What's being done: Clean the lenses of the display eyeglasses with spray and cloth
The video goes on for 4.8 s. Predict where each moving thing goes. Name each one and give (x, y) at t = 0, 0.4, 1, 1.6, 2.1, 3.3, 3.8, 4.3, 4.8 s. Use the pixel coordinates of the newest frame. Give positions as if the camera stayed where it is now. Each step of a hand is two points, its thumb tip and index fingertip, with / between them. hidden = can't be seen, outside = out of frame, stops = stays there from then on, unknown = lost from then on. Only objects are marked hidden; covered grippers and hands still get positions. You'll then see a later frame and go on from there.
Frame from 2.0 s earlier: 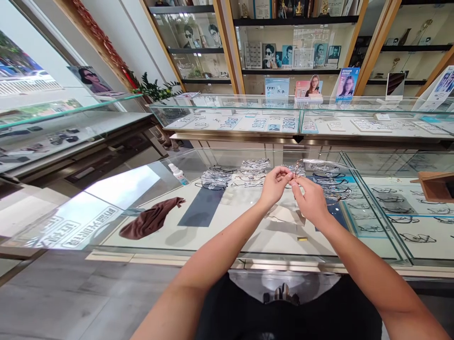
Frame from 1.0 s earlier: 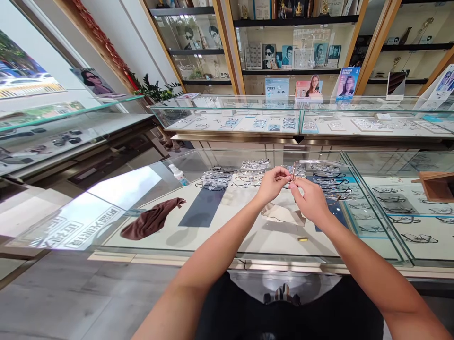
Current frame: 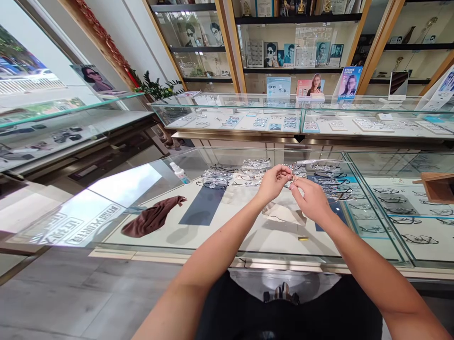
thin metal-framed eyeglasses: (294, 177) (294, 177) (299, 175) (295, 177) (296, 176) (295, 175) (294, 175) (297, 177) (305, 173)
left hand: (291, 176)/(290, 175) (291, 177)/(289, 176) (288, 175)/(288, 177) (290, 180)/(290, 180) (291, 180)/(290, 182) (291, 179)/(290, 182) (289, 181)/(289, 183) (290, 178)/(287, 181) (177, 152)/(186, 161)
right hand: (292, 185)/(291, 194) (292, 186)/(291, 195) (298, 181)/(296, 190) (296, 183)/(296, 193) (296, 184)/(298, 193) (296, 183)/(298, 193) (295, 185)/(296, 194) (296, 183)/(296, 192) (301, 176)/(298, 184)

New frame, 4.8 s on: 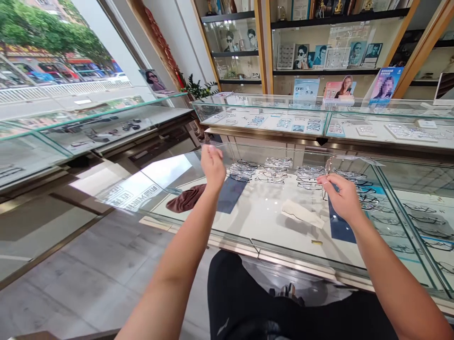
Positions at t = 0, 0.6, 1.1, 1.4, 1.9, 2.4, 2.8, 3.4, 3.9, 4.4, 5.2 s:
thin metal-framed eyeglasses: (327, 177) (327, 175) (332, 175) (326, 177) (312, 194) (311, 190) (318, 182) (326, 177) (325, 178) (324, 178) (332, 174)
small white spray bottle: (212, 161) (211, 158) (291, 168) (292, 177) (296, 183) (298, 186) (303, 191) (245, 176) (208, 166) stops
beige cleaning cloth: (303, 213) (303, 213) (303, 213) (303, 213) (303, 213) (303, 213) (303, 213) (303, 213) (303, 213) (303, 213) (313, 220)
left hand: (213, 145)/(219, 155) (221, 154)/(219, 155) (285, 147)/(290, 172) (286, 156)/(290, 185) (299, 170)/(295, 191) (304, 175)/(295, 194) (313, 190)/(293, 200) unknown
right hand: (323, 179)/(318, 187) (325, 174)/(320, 181) (335, 174)/(327, 184) (325, 179)/(317, 189) (310, 188)/(301, 201) (312, 188)/(303, 200) (318, 181)/(309, 190) (331, 179)/(327, 192) (330, 182)/(326, 197) (330, 181)/(325, 196) (335, 176)/(330, 189)

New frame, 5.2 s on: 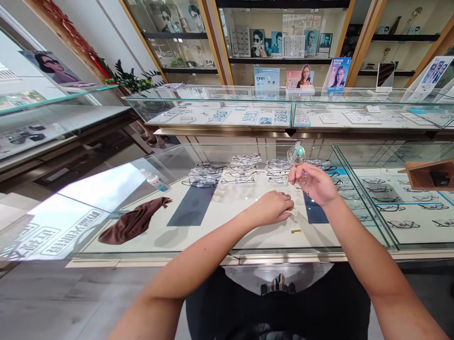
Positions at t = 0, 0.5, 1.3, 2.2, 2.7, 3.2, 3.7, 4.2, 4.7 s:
thin metal-framed eyeglasses: (298, 164) (299, 163) (288, 170) (287, 170) (284, 172) (284, 171) (285, 170) (284, 171) (280, 170)
beige cleaning cloth: (289, 212) (279, 198) (271, 179) (276, 192) (279, 192) (277, 191) (275, 188) (275, 187) (272, 186)
left hand: (289, 213)/(286, 213) (279, 183)/(273, 191) (271, 165)/(265, 176) (287, 183)/(271, 181) (289, 186)/(288, 192) (281, 177)/(281, 181) (286, 179)/(282, 186) stops
right hand: (301, 166)/(299, 179) (302, 165)/(299, 177) (288, 172)/(284, 184) (286, 171)/(277, 176) (282, 174)/(273, 177) (284, 174)/(281, 176) (285, 178)/(289, 179) (289, 180)/(289, 182) (288, 181)/(286, 185)

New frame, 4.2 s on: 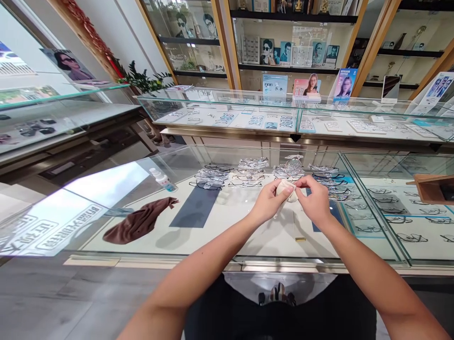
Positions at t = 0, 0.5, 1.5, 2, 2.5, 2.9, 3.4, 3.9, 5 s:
thin metal-framed eyeglasses: (292, 177) (288, 176) (284, 174) (284, 174) (285, 173) (290, 174) (293, 178) (293, 178) (291, 197)
left hand: (297, 186)/(291, 190) (293, 185)/(289, 189) (291, 182)/(285, 188) (289, 183)/(282, 190) (291, 181)/(284, 187) (297, 186)/(289, 190) (291, 183)/(293, 196) (294, 183)/(292, 194) (288, 181)/(283, 186)
right hand: (296, 186)/(296, 188) (295, 187)/(293, 191) (293, 189)/(291, 196) (292, 191)/(289, 198) (293, 189)/(292, 195) (295, 181)/(297, 181) (292, 181)/(292, 186) (290, 182)/(290, 188) (290, 193)/(290, 193)

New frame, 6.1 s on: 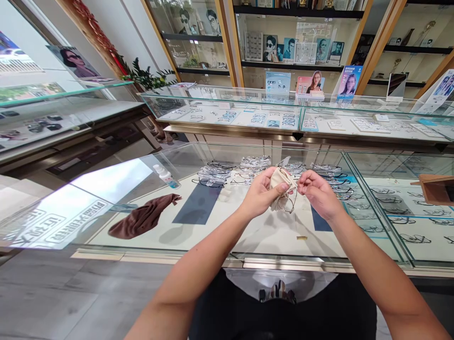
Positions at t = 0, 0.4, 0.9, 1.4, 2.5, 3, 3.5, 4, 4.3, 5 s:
thin metal-framed eyeglasses: (288, 192) (286, 192) (287, 196) (288, 193) (300, 179) (291, 179) (325, 168) (312, 188) (307, 200) (315, 104)
beige cleaning cloth: (281, 184) (276, 192) (280, 187) (280, 185) (276, 181) (282, 186) (272, 210) (255, 209) stops
left hand: (292, 184)/(285, 177) (287, 175)/(280, 187) (294, 184)/(284, 183) (292, 183)/(287, 171) (268, 158)/(279, 156) (274, 166)/(286, 158) (285, 194)/(287, 198) (289, 186)/(286, 160) (300, 206)/(298, 182) (305, 120)/(275, 80)
right hand: (299, 189)/(302, 182) (300, 193)/(304, 186) (299, 191)/(299, 185) (297, 190)/(302, 186) (301, 181)/(300, 184) (288, 189)/(287, 191) (320, 167)/(324, 175) (313, 185)/(315, 192) (306, 200)/(309, 204) (353, 128)/(358, 94)

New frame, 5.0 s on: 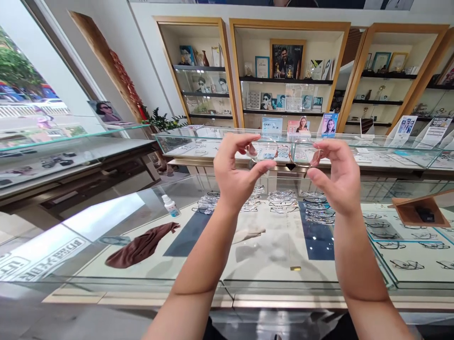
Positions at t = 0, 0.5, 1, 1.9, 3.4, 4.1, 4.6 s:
left hand: (278, 163)/(260, 139) (274, 165)/(262, 144) (271, 159)/(259, 140) (274, 158)/(257, 145) (278, 163)/(259, 148) (276, 159)/(260, 142) (275, 158)/(257, 141)
right hand: (308, 167)/(312, 146) (301, 163)/(302, 148) (299, 164)/(302, 146) (301, 162)/(312, 142) (300, 165)/(305, 148) (299, 161)/(305, 146) (300, 162)/(306, 144)

